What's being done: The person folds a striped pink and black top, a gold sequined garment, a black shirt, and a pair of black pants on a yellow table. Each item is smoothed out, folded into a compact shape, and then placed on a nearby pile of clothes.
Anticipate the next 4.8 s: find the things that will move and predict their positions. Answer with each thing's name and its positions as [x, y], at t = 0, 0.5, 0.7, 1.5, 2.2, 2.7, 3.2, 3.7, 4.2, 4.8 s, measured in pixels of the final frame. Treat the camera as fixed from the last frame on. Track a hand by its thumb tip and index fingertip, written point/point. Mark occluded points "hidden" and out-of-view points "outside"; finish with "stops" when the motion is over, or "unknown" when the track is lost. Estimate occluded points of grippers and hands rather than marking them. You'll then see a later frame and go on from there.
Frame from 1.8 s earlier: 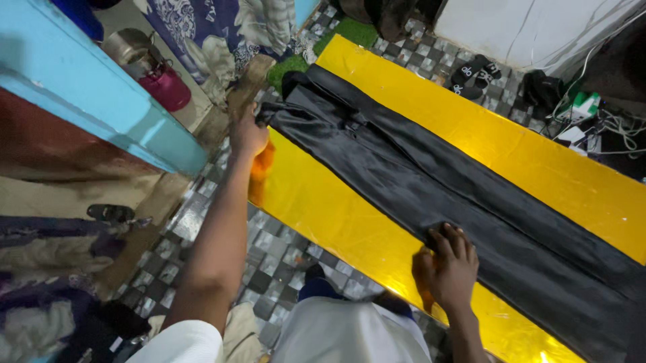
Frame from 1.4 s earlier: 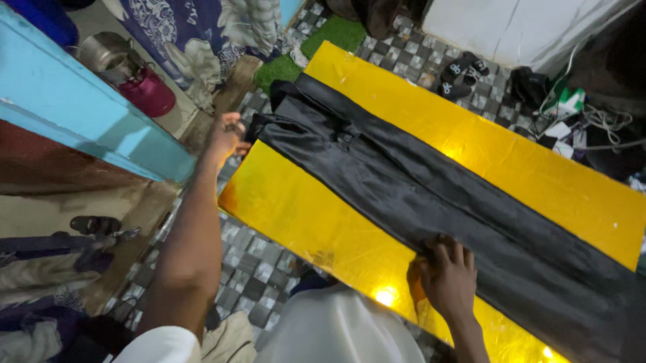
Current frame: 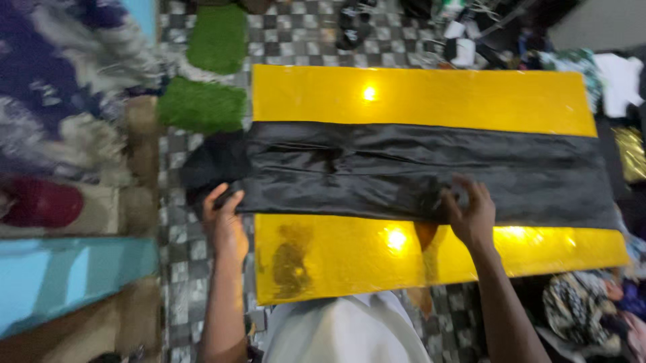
black satin garment: [404, 173] [394, 171] [396, 172] [433, 180] [384, 181] [408, 176] [426, 157] [433, 161] [431, 172] [433, 168]
left hand: [239, 194]/[223, 185] [260, 202]/[247, 195] [274, 212]/[261, 203] [308, 183]/[311, 174] [260, 188]/[263, 178] [313, 154]/[313, 142] [322, 131]/[320, 130] [292, 128]/[290, 127] [296, 135]/[286, 135] [318, 160]/[316, 134]
right hand: [447, 194]/[456, 180] [465, 161]/[488, 147] [479, 153]/[502, 137] [379, 176]/[374, 157] [332, 258]/[330, 242] [343, 232]/[330, 198] [334, 179]/[347, 175] [385, 133]/[374, 134] [396, 163]/[398, 153] [393, 189]/[392, 162]

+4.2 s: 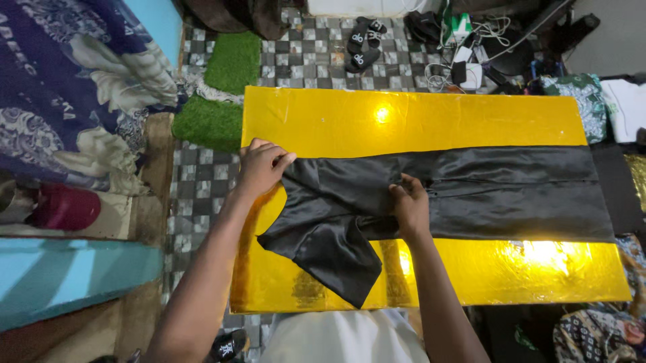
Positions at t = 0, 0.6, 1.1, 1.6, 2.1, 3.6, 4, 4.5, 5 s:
black satin garment: [429, 194] [428, 191] [423, 191] [425, 192] [416, 190] [411, 197] [389, 204] [365, 210] [378, 200]
left hand: [294, 157]/[285, 157] [314, 182]/[313, 157] [339, 220]/[330, 200] [282, 207]/[278, 204] [290, 224]/[286, 216] [260, 206]/[265, 196] [230, 217]/[235, 206] [218, 228]/[227, 216] [303, 221]/[289, 181]
right hand: [393, 185]/[397, 174] [386, 212]/[384, 185] [392, 208]/[386, 191] [396, 200]/[390, 187] [392, 200]/[386, 191] [355, 202]/[360, 189] [339, 179]/[341, 169] [316, 202]/[336, 170] [313, 223]/[310, 196]

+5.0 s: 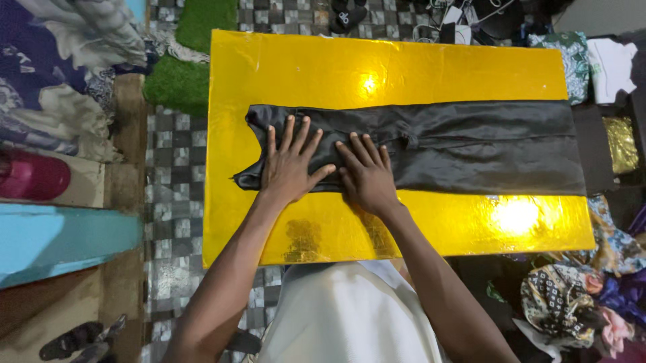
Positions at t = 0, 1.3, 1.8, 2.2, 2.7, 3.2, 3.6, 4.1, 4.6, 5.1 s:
black satin garment: [414, 148] [388, 152] [389, 166] [452, 175] [523, 173] [479, 171] [413, 152] [392, 138] stops
left hand: [334, 168]/[320, 127] [214, 160]/[201, 159] [233, 154]/[203, 147] [494, 107]/[481, 78] outside [518, 175]/[496, 147] [433, 163]/[413, 138] [535, 124]/[531, 111] outside outside
right hand: [343, 172]/[342, 143] [461, 162]/[468, 140] [490, 191]/[487, 178] [569, 206]/[577, 192] [639, 231]/[635, 217] outside/[628, 201] [589, 174]/[577, 168] outside outside outside

